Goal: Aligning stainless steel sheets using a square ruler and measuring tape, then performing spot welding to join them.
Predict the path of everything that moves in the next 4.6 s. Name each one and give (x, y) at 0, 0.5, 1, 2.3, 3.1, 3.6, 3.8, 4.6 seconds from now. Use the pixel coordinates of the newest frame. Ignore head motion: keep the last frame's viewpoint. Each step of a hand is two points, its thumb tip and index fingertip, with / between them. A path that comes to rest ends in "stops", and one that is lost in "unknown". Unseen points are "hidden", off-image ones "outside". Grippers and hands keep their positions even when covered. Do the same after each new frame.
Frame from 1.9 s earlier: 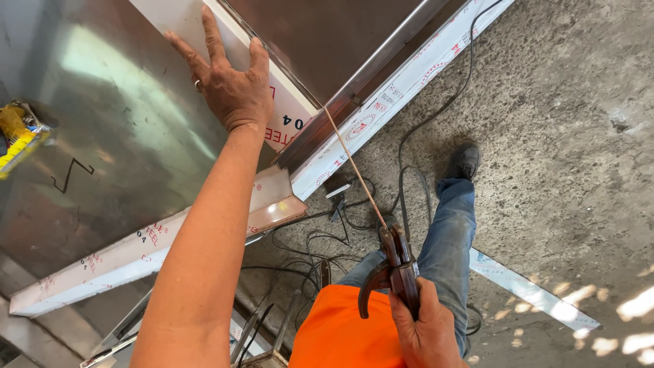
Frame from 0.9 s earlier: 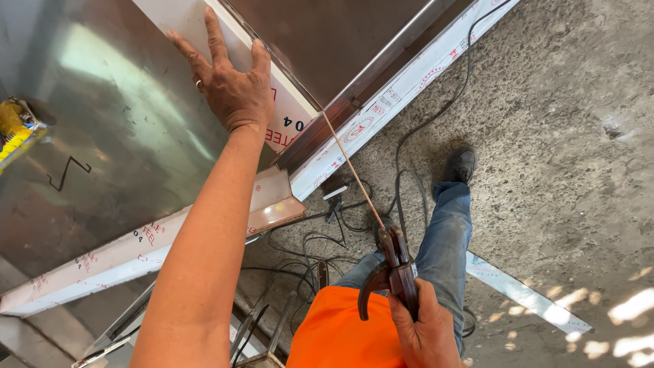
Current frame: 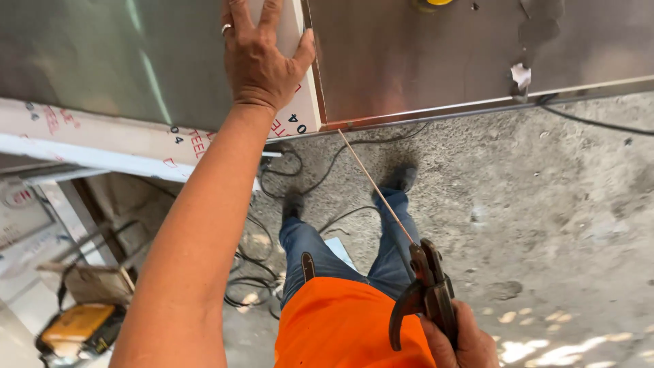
welding electrode holder with rod: (433, 289) (453, 274) (457, 269) (464, 270) (459, 268) (466, 274) (464, 273) (456, 269)
left hand: (306, 34)/outside (300, 47)/(274, 14) (302, 45)/(276, 30) (300, 51)/(274, 24) (298, 52)/(273, 23) (299, 52)/(270, 40) unknown
right hand: (428, 321)/(436, 303) (455, 309)/(464, 287) (461, 301)/(469, 282) (470, 302)/(476, 288) (463, 301)/(467, 285) (470, 310)/(477, 293) (468, 305)/(478, 293) (460, 303)/(464, 288)

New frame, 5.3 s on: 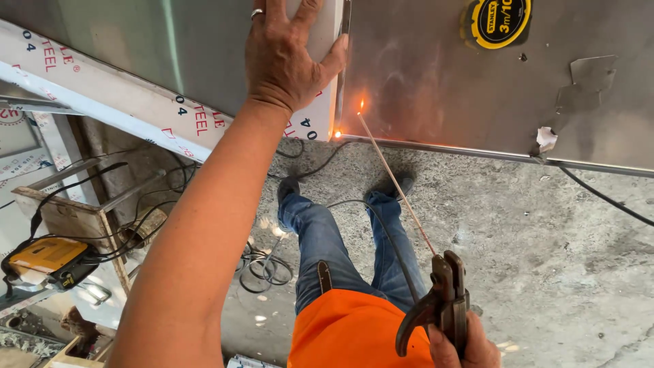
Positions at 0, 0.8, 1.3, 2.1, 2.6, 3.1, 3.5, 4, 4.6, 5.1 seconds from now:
welding electrode holder with rod: (448, 297) (427, 294) (426, 293) (441, 296) (418, 300) (398, 302) (396, 309) (381, 299) stops
left hand: (338, 42)/outside (341, 41)/outside (345, 42)/outside (345, 42)/outside (353, 29)/outside (358, 15)/outside (357, 3)/outside (358, 6)/outside (360, 10)/outside (357, 16)/outside
right hand: (437, 330)/(441, 323) (424, 327)/(438, 310) (420, 324)/(432, 315) (429, 324)/(436, 319) (400, 324)/(414, 317) (380, 326)/(389, 321) (382, 334)/(393, 323) (371, 325)/(384, 313) stops

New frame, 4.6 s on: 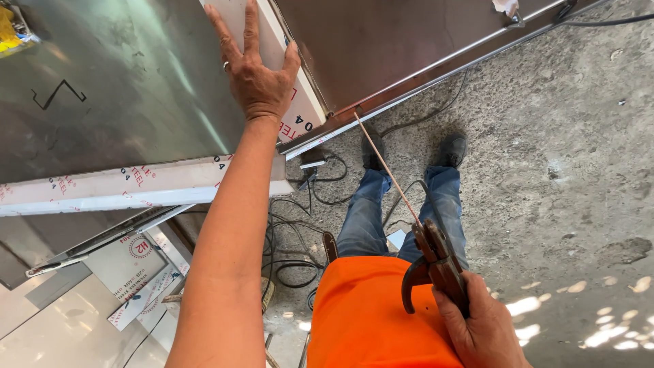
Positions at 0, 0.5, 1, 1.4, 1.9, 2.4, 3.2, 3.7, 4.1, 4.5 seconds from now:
welding electrode holder with rod: (439, 265) (439, 266) (440, 264) (442, 264) (476, 257) (455, 260) (417, 294) (354, 281) (301, 275) (281, 259)
left hand: (292, 46)/outside (293, 51)/(243, 0) (292, 51)/outside (300, 47)/(227, 4) (248, 127)/(222, 112) (283, 185)/(249, 148) (262, 75)/(253, 44) (299, 24)/outside outside unknown
right hand: (443, 295)/(453, 274) (443, 296)/(452, 276) (443, 297)/(454, 274) (443, 295)/(455, 276) (458, 289)/(471, 283) (438, 285)/(446, 282) (396, 307)/(403, 305) (337, 297)/(351, 294) (289, 299)/(319, 276) (263, 288)/(299, 270)

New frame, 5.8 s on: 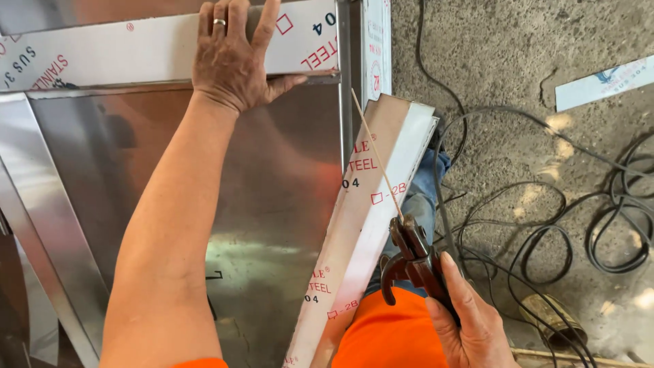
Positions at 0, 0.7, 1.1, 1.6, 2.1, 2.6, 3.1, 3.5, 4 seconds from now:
welding electrode holder with rod: (417, 258) (415, 246) (420, 247) (438, 240) (451, 229) (469, 218) (479, 148) (494, 61) outside
right hand: (433, 299)/(447, 255) (428, 289)/(444, 241) (436, 292)/(452, 244) (452, 288)/(471, 240) (465, 274)/(487, 222) (482, 265)/(495, 209) (516, 197)/(510, 117) (575, 89)/(518, 19) outside

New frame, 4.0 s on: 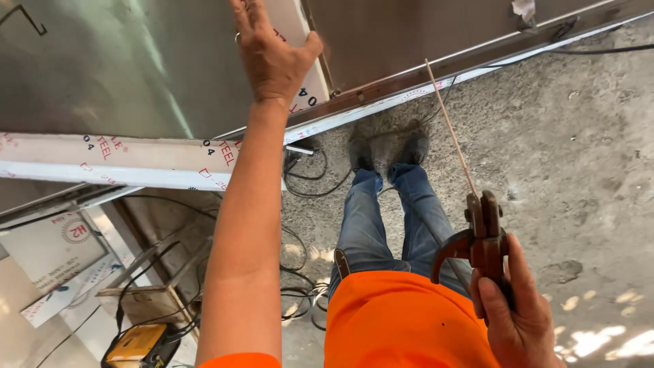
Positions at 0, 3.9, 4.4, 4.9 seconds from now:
welding electrode holder with rod: (485, 240) (491, 205) (503, 208) (603, 127)
right hand: (488, 286)/(515, 240) (504, 214)/(497, 167) (513, 219)/(511, 170) (582, 136)/(585, 106)

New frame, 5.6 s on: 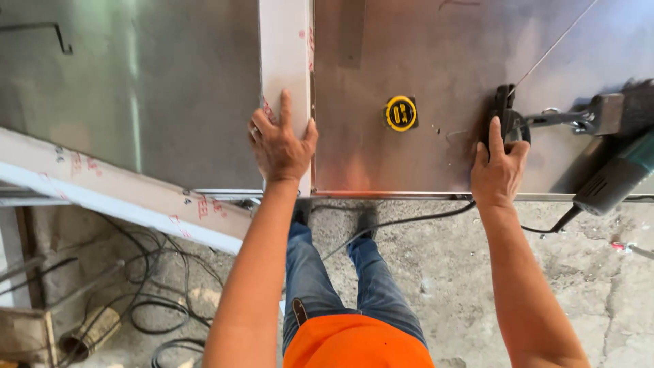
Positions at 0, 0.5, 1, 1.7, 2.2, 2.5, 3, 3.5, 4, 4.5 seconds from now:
welding electrode holder with rod: (504, 125) (517, 136) (508, 111) (522, 126) stops
metal try square ruler: (350, 33) (350, 33) (350, 33) outside outside (514, 198) (367, 243) (366, 176) (360, 165) (358, 161)
left hand: (312, 123)/(285, 89) (315, 115)/(285, 76) (321, 109)/(292, 70) (332, 104)/(306, 71) (327, 91)/(297, 55) (339, 97)/(302, 65) (371, 200)/(385, 194) (305, 128)/(292, 120) (312, 131)/(290, 108) (309, 127)/(292, 101)
right hand: (480, 147)/(497, 119) (478, 149)/(511, 126) (495, 88)/(524, 69) outside (538, 48)/(558, 31) (494, 214)/(509, 217) (418, 275)/(463, 276) (389, 189)/(390, 179) (382, 178)/(384, 170) (381, 180)/(384, 172)

